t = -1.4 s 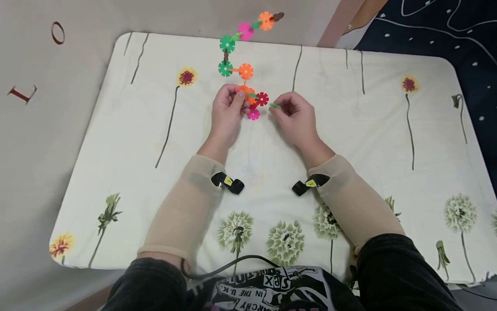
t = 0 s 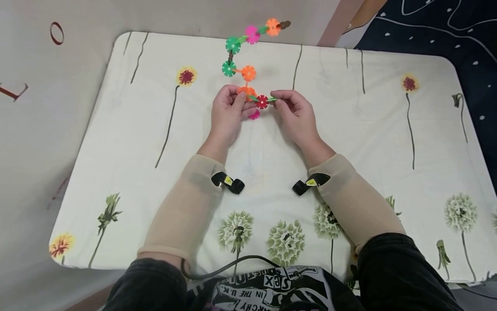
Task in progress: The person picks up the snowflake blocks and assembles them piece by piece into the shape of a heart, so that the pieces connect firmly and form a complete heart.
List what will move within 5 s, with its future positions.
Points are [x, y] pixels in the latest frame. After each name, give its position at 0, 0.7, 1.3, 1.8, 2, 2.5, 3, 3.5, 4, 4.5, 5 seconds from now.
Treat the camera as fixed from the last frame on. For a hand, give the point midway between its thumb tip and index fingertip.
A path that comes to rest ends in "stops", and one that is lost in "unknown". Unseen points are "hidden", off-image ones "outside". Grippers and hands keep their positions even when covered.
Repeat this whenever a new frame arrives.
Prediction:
multicolored snowflake block chain: [248, 73] [251, 77] [252, 81] [249, 81] [250, 80] [252, 77] [255, 77] [252, 70] [235, 59] [244, 60] [244, 61]
light green snowflake block: [272, 99] [279, 95] [283, 94] [281, 94] [281, 95] [277, 100] [275, 102] [269, 100] [253, 89] [256, 92] [256, 92]
left hand: [238, 91] [245, 98] [249, 104] [247, 105] [247, 103] [243, 96] [252, 103] [247, 96] [233, 86] [236, 90] [237, 90]
right hand: [268, 97] [265, 95] [270, 94] [267, 93] [267, 94] [264, 98] [262, 101] [261, 98] [247, 120] [251, 123] [251, 119]

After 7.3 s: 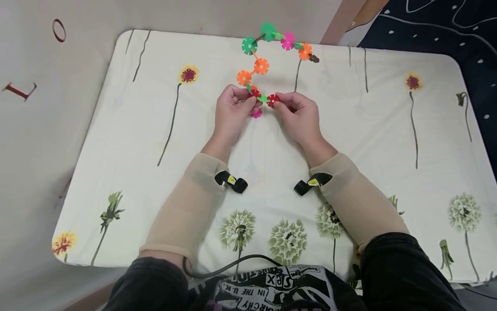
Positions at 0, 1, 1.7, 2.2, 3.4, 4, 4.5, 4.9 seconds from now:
multicolored snowflake block chain: [261, 66] [260, 65] [242, 53] [247, 54] [254, 59] [264, 64] [257, 60] [257, 61]
light green snowflake block: [263, 99] [258, 99] [241, 87] [244, 88] [249, 91] stops
red snowflake block: [273, 100] [269, 100] [250, 88] [253, 90] [258, 94] [262, 97] stops
pink snowflake block: [256, 112] hidden [256, 114] [265, 119] [272, 99] stops
left hand: [246, 95] [257, 99] [238, 84] [241, 86] [247, 90] [252, 93] stops
right hand: [268, 99] [264, 99] [250, 123] [254, 118] [268, 101] stops

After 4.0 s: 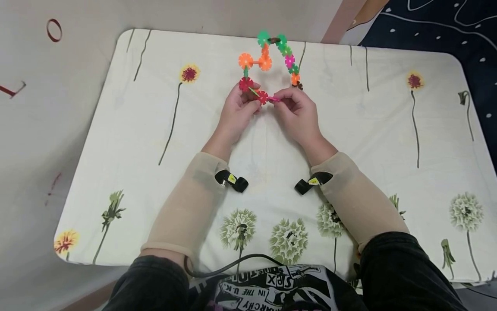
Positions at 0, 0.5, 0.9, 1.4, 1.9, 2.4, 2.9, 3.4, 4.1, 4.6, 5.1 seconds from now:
multicolored snowflake block chain: [265, 63] [257, 59] [258, 60] [261, 64] [264, 66] [259, 66] [254, 63] [237, 53] [232, 54] [233, 54] [239, 55]
light green snowflake block: [254, 92] [251, 89] [253, 91] [256, 94] [256, 98] [255, 99] [250, 94] [238, 86] [235, 85] [236, 85] [239, 87]
red snowflake block: [262, 97] [261, 94] [263, 95] [266, 98] [266, 101] [265, 101] [260, 97] [248, 87] [245, 87] [246, 87] [249, 89]
pink snowflake block: [273, 99] [273, 101] [274, 101] [276, 103] [273, 106] [272, 105] [269, 103] [256, 91] [252, 90] [253, 91] [257, 92]
orange snowflake block: hidden hidden hidden hidden hidden hidden hidden hidden [261, 100] [265, 99] [278, 101]
left hand: [253, 92] [251, 91] [254, 92] [255, 96] [255, 99] [255, 99] [250, 93] [238, 83] [235, 82] [236, 83] [240, 85]
right hand: [268, 99] [267, 100] [267, 101] [267, 103] [265, 106] [265, 106] [265, 103] [244, 121] [246, 119] [259, 105] [270, 99]

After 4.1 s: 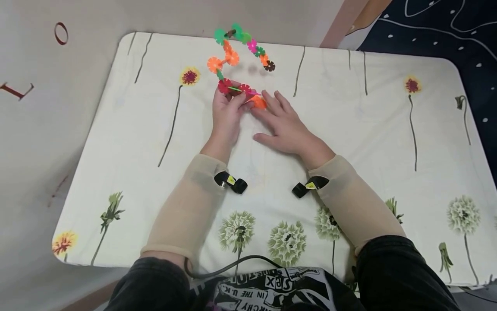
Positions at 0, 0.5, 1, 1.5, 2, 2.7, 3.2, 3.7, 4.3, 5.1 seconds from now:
multicolored snowflake block chain: [232, 58] [233, 57] [239, 59] [245, 60] [247, 61] [252, 63] [254, 64] [256, 66] [256, 67] [256, 58]
light green snowflake block: [235, 88] [236, 88] [238, 90] [243, 92] [244, 92] [246, 95] [247, 96] [247, 97] [248, 98] [245, 89]
red snowflake block: [245, 90] [246, 90] [248, 92] [253, 94] [254, 95] [256, 97] [256, 99] [256, 100] [257, 101] [253, 94]
pink snowflake block: [252, 93] [253, 94] [256, 95] [260, 97] [261, 98] [263, 102] [263, 104] [263, 106] [264, 108] [261, 101]
orange snowflake block: [260, 103] [264, 102] [276, 104] [275, 100] [274, 102] [273, 105] [272, 107] [271, 108] [271, 109] [268, 105]
left hand: [235, 85] [236, 86] [239, 88] [243, 89] [243, 91] [247, 94] [247, 95] [248, 97] [249, 98] [250, 94]
right hand: [246, 121] [258, 108] [269, 101] [268, 99] [267, 102] [266, 106] [265, 107] [262, 109] [261, 109] [262, 104]

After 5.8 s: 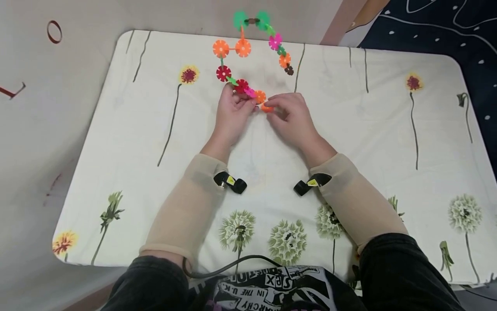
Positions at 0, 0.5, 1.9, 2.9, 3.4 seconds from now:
multicolored snowflake block chain: [243, 48] [246, 47] [248, 47] [246, 46] [225, 43]
light green snowflake block: [232, 81] [233, 79] [235, 79] [232, 76] [216, 74]
red snowflake block: [241, 86] [242, 84] [243, 85] [240, 83] [227, 80]
pink snowflake block: [251, 93] [250, 92] [252, 93] [248, 91] [236, 86]
orange snowflake block: [260, 97] [258, 97] [261, 97] [257, 95] [245, 89]
orange snowflake block: [267, 108] [271, 112] [266, 103] [264, 102] [252, 97]
left hand: [244, 90] [246, 89] [248, 89] [244, 88] [230, 82]
right hand: [260, 108] [260, 110] [261, 103] [258, 106] [250, 129]

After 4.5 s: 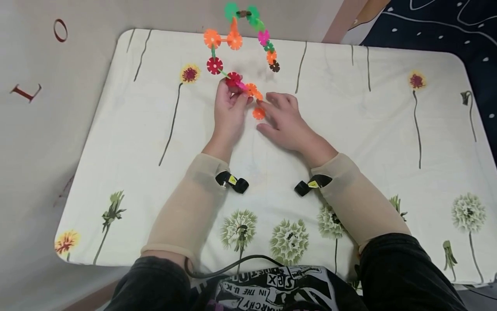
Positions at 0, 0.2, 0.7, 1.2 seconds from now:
orange snowflake block: [259, 113] [259, 113] [262, 117] [273, 101]
right hand: [252, 112] [251, 112] [257, 115] [270, 99]

